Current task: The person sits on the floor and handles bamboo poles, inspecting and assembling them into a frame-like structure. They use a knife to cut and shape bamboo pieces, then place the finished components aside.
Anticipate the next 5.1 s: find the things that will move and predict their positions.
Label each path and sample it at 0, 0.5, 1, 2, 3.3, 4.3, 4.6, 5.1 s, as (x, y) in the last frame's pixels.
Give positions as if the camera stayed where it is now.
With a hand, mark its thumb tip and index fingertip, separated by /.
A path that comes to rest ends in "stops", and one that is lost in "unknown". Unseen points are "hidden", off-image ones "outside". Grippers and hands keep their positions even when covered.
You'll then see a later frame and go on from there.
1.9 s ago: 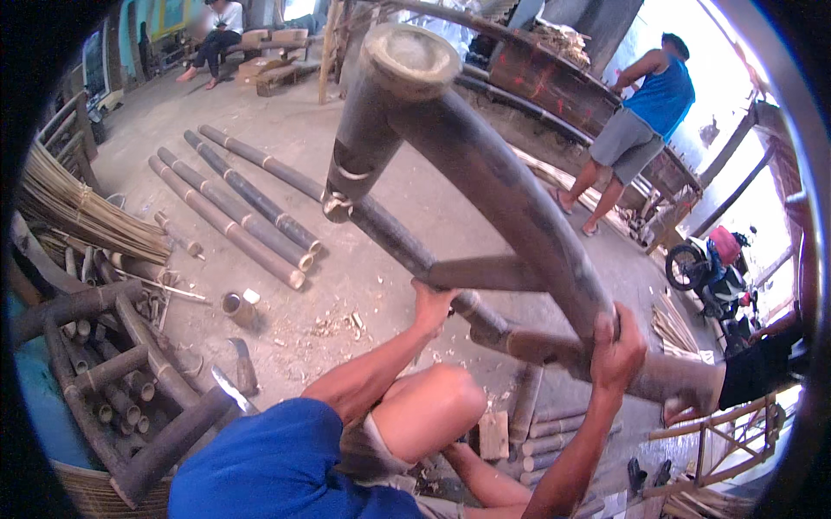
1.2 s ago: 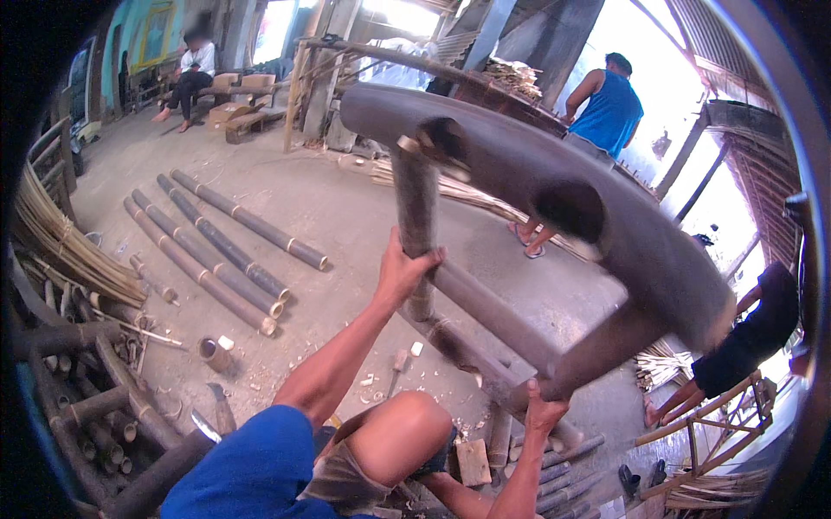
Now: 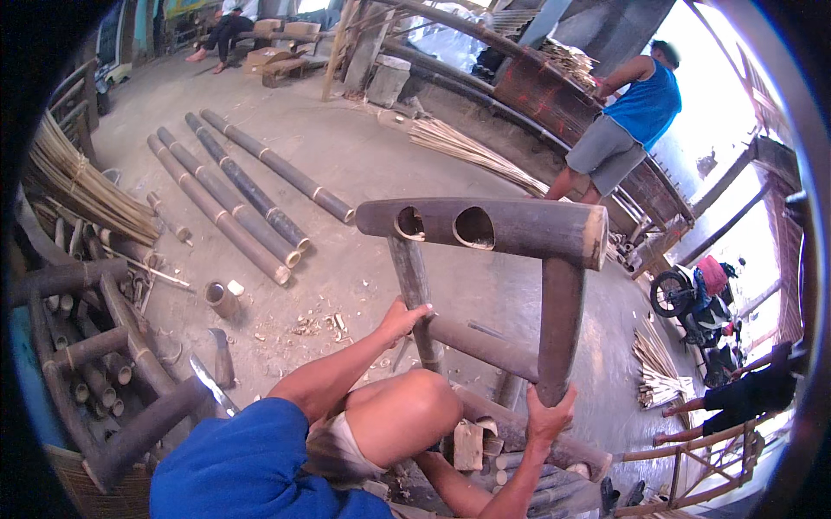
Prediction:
bamboo frame with two cut holes: (483, 346) (478, 336) (485, 345) (480, 340) (368, 402) (141, 210) (101, 267) (101, 260)
left hand: (432, 306)/(421, 300) (399, 221)/(389, 208) (412, 226)/(405, 212) (409, 226)/(401, 220) (370, 350)/(363, 308) (80, 203)/(60, 177) (40, 255)/(26, 237) (62, 231)/(39, 225)
right hand: (532, 389)/(569, 379) (530, 373)/(567, 359) (534, 386)/(571, 376) (539, 377)/(577, 368) (408, 349)/(398, 297) (533, 276)/(538, 261) (511, 284)/(513, 270) (483, 312)/(487, 300)

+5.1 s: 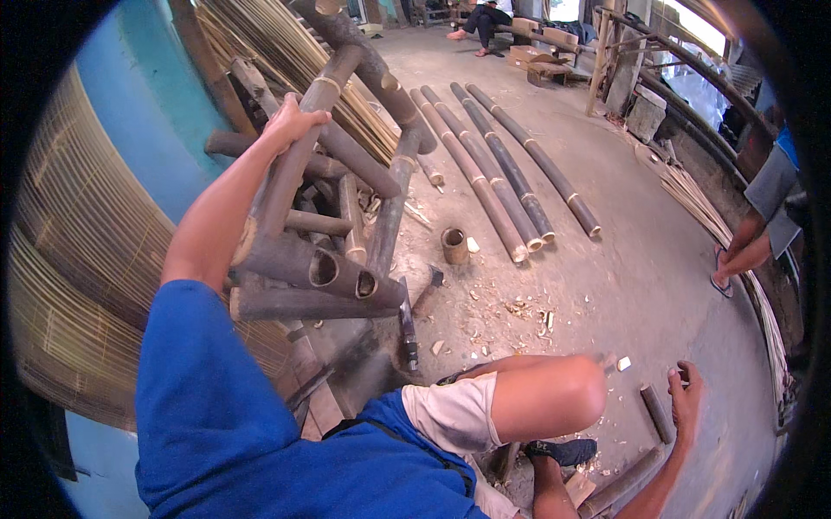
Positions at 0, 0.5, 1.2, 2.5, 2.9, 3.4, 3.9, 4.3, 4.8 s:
bamboo frame with two cut holes: (357, 158) (378, 151) (352, 176) (496, 251) stops
curved-blade tool with wooden handle: hidden hidden hidden hidden (513, 455) (526, 447) (516, 440) (543, 459) outside
left hand: (329, 116)/(298, 104) (332, 142)/(303, 133) (291, 187)/(277, 173) (338, 209)/(332, 184) (439, 309)/(447, 289) (435, 364)/(442, 345) (449, 351)/(458, 331) (498, 383)/(521, 373) (478, 411)/(503, 429)
right hand: (674, 370)/(680, 362) (654, 384)/(660, 378) (634, 401)/(641, 396) (636, 435)/(645, 430) (603, 453)/(610, 453) (527, 444)/(535, 446) (497, 446)/(502, 447) (532, 442)/(522, 452) outside

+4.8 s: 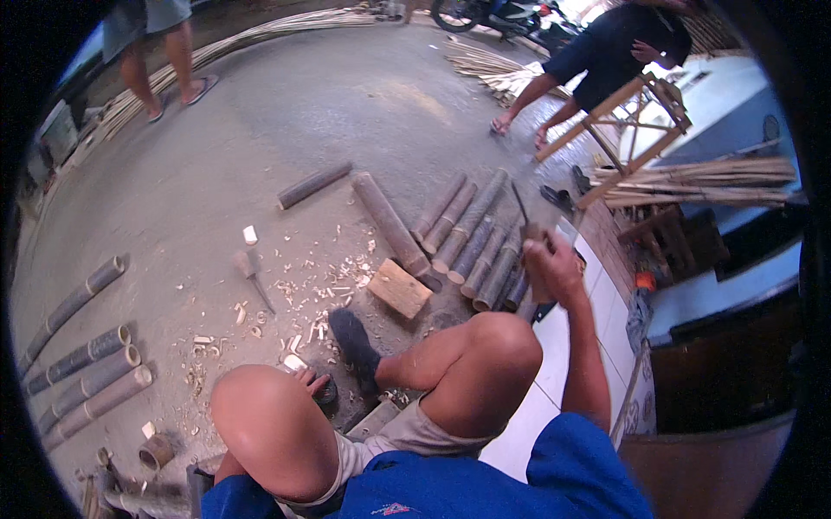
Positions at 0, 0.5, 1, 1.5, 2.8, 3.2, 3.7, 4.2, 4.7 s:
dark bamboo pole with a pale middle node: (501, 266) (501, 266) (501, 266) (500, 262) (193, 347) (170, 367) (174, 372) (200, 359) (201, 359)
wooden block: (400, 288) (400, 288) (400, 288) (400, 288) (396, 285) (350, 289) (233, 336) (239, 334) (240, 334)
black and green tape measure: (323, 389) (245, 392) (241, 424) (241, 422) (254, 437) stops
curved-blade tool with wooden handle: (527, 223) (434, 323) (444, 326) (444, 326) hidden hidden hidden hidden hidden
left hand: (312, 404)/(327, 375) (256, 406)/(231, 386) (240, 413)/(216, 401) (246, 433)/(224, 424) (163, 344)/(177, 337) (137, 361)/(152, 356) (167, 344)/(163, 356) (214, 355)/(187, 353) (286, 475)/(268, 491)
right hand: (524, 245)/(527, 242) (426, 359)/(438, 359) (468, 316)/(482, 313) (491, 279)/(482, 286) (404, 319)/(403, 277) (381, 311)/(365, 277) (280, 339)/(240, 328) (284, 314)/(257, 295) (310, 341)/(301, 322)

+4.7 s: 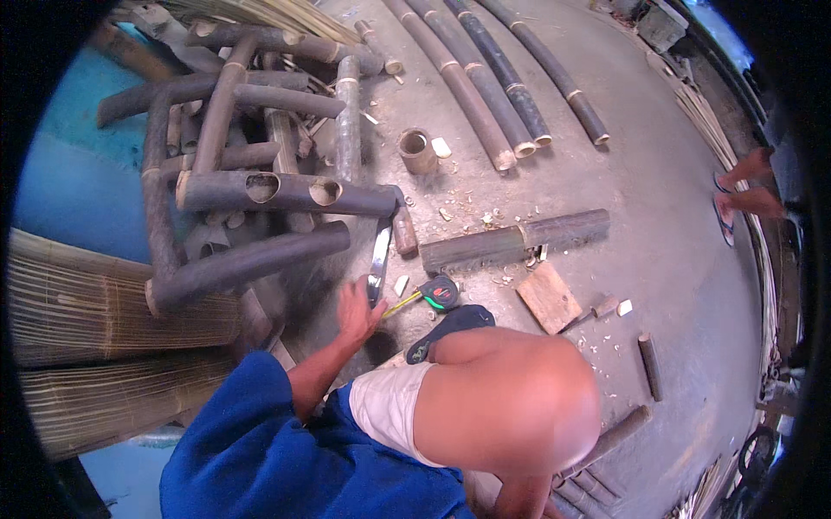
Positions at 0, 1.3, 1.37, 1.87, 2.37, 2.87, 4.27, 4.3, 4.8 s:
long knife: (379, 259) (400, 274) (416, 273) (599, 315) (522, 271) (470, 276) (531, 248) (530, 245) (539, 250)
dark bamboo pole with a pale middle node: (519, 237) (519, 237) (519, 237) (519, 237) (491, 258) (487, 271) stops
left hand: (384, 307)/(365, 278) (337, 332)/(337, 306) (364, 322)/(367, 294) (475, 273)/(486, 233) (440, 306)/(434, 265) (436, 322)/(427, 283) (455, 294)/(452, 311) (455, 293)/(452, 310) (452, 289)/(448, 303)
right hand: (524, 364)/(540, 353) (448, 309)/(449, 310) (446, 303)/(442, 306) (531, 330)/(527, 338) (505, 321)/(512, 339) (493, 305)/(507, 321) (505, 306)/(517, 323) (508, 303)/(517, 320) (510, 296)/(519, 309)

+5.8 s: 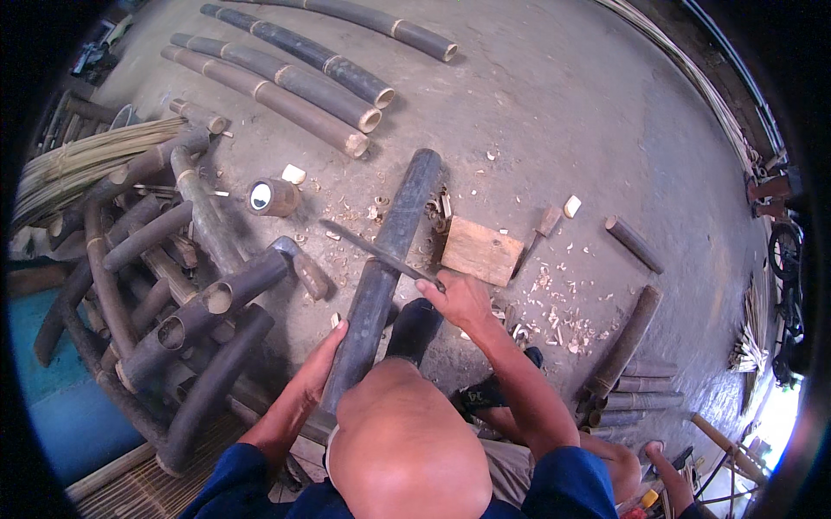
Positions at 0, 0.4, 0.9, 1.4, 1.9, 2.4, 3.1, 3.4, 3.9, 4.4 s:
long knife: (383, 256) (350, 289) (422, 214) (329, 314) (337, 305) (351, 297) (382, 242) (364, 281) (385, 259) (376, 240)
dark bamboo pole with a pale middle node: (382, 270) (380, 266) (378, 266) (368, 291) (367, 287) (364, 289) (362, 287) stops
left hand: (340, 321)/(369, 338) (334, 317)/(366, 337) (341, 311)/(369, 334) (338, 333)/(349, 330) (336, 330)/(352, 339) (325, 327)/(353, 352) (318, 325)/(350, 346) (317, 327)/(349, 344) stops
right hand: (413, 291)/(437, 294) (405, 302)/(434, 305) (445, 259)/(460, 273) (384, 321)/(413, 320) (389, 323)/(420, 324) (386, 312)/(414, 315) (404, 285)/(421, 299) (386, 305)/(409, 313) (392, 296)/(414, 306) (393, 284)/(413, 295)

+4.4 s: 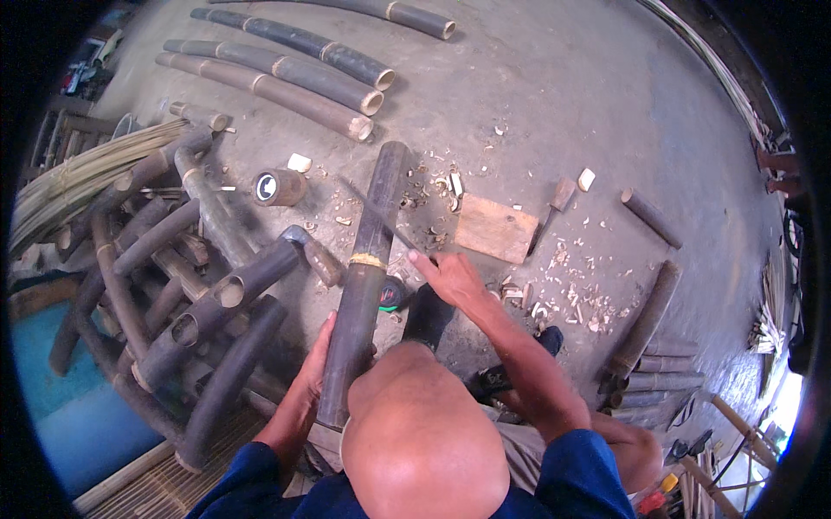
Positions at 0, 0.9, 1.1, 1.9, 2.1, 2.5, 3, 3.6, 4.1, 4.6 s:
long knife: (386, 222) (361, 274) (454, 181) (483, 202) (508, 233) (512, 251) (514, 254) (517, 249) (520, 201) (499, 212)
dark bamboo pole with a pale middle node: (367, 267) (366, 266) (361, 259) (297, 208) (290, 190) (279, 169) (337, 164) (378, 159) (396, 152) (383, 162)
left hand: (327, 309)/(366, 325) (332, 311)/(375, 320) (324, 315)/(355, 315) (279, 232)/(279, 225) (280, 206)/(273, 196) (299, 163)/(287, 159) (320, 157)/(345, 150) (370, 142)/(378, 136) (382, 123)/(376, 120) (367, 136)/(369, 136)
right hand: (405, 266)/(427, 277) (398, 300)/(424, 302) (463, 234)/(485, 240) (495, 250)/(507, 244) (506, 279)/(516, 284) (506, 300)/(510, 304) (505, 304)/(507, 312) (510, 304)/(519, 307) (520, 273)/(526, 272) (503, 268)/(514, 267)

